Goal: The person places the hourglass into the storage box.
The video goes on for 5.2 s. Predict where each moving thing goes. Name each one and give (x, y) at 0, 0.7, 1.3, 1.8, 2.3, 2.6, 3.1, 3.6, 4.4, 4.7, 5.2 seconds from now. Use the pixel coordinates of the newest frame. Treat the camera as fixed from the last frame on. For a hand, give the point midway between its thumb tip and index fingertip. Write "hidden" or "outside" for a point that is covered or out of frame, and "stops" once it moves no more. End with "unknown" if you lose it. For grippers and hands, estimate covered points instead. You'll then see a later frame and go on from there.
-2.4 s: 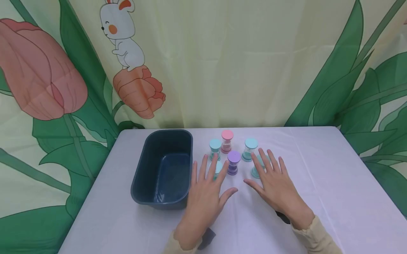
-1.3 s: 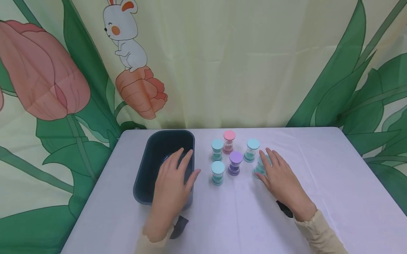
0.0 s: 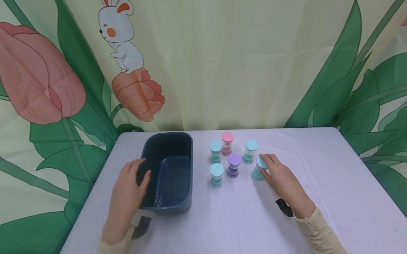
teal hourglass: (259, 169) (260, 169) (260, 165) (258, 160) (255, 156) (252, 153) (243, 148) (231, 143) (207, 139) (196, 137) (184, 136)
left hand: (147, 167) (139, 167) stops
right hand: (263, 164) (263, 164) (263, 162) (263, 158) (260, 153) (257, 151) (247, 146) (233, 141) (208, 136) (197, 134) (184, 133)

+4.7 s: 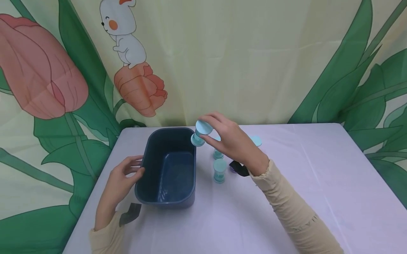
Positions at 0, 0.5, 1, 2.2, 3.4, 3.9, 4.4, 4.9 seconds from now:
teal hourglass: (201, 133) (188, 132) (179, 133) (167, 143) (170, 153) stops
right hand: (202, 130) (188, 129) (177, 129) (162, 137) (167, 148) (165, 149) (164, 146) (176, 142)

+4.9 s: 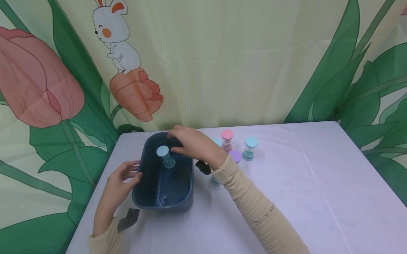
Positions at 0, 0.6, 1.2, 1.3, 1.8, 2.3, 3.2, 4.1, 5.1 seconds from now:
purple hourglass: (235, 161) (235, 161) (235, 161) (235, 161) (235, 161) (235, 161) (232, 163) (231, 153) (217, 138)
right hand: (171, 146) (192, 145) (208, 148) (210, 148) (223, 153) (228, 157) (230, 158) (231, 148) (217, 134)

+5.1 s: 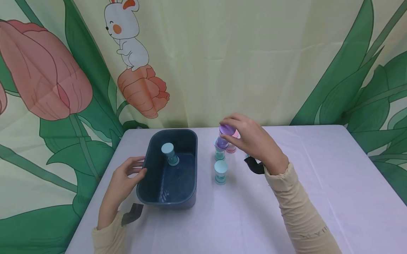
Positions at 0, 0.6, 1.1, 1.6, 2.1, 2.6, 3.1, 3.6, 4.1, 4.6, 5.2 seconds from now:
purple hourglass: (225, 137) (214, 135) (205, 132) (197, 133) (190, 133) (188, 138) (186, 142) (186, 145) (186, 148) (186, 151) (185, 153)
right hand: (224, 133) (212, 130) (203, 127) (194, 128) (185, 128) (183, 132) (181, 136) (180, 140) (180, 144) (180, 149) (180, 151)

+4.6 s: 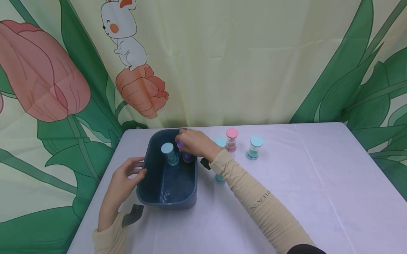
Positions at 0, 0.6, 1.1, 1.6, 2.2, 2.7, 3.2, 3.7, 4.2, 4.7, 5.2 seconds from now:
right hand: (180, 149) (180, 151) (180, 148) (181, 146) (189, 148) (199, 150) (205, 155) (212, 159) (216, 165) (218, 169) (220, 170)

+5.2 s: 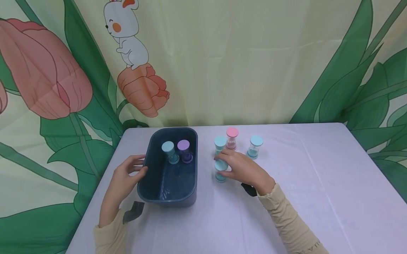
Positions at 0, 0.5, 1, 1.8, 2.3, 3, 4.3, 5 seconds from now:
teal hourglass: (221, 171) (221, 170) (218, 163) (212, 151) (208, 147) (203, 144) (187, 145) (188, 155)
right hand: (220, 168) (219, 166) (216, 160) (211, 148) (207, 144) (201, 141) (184, 140) (184, 151)

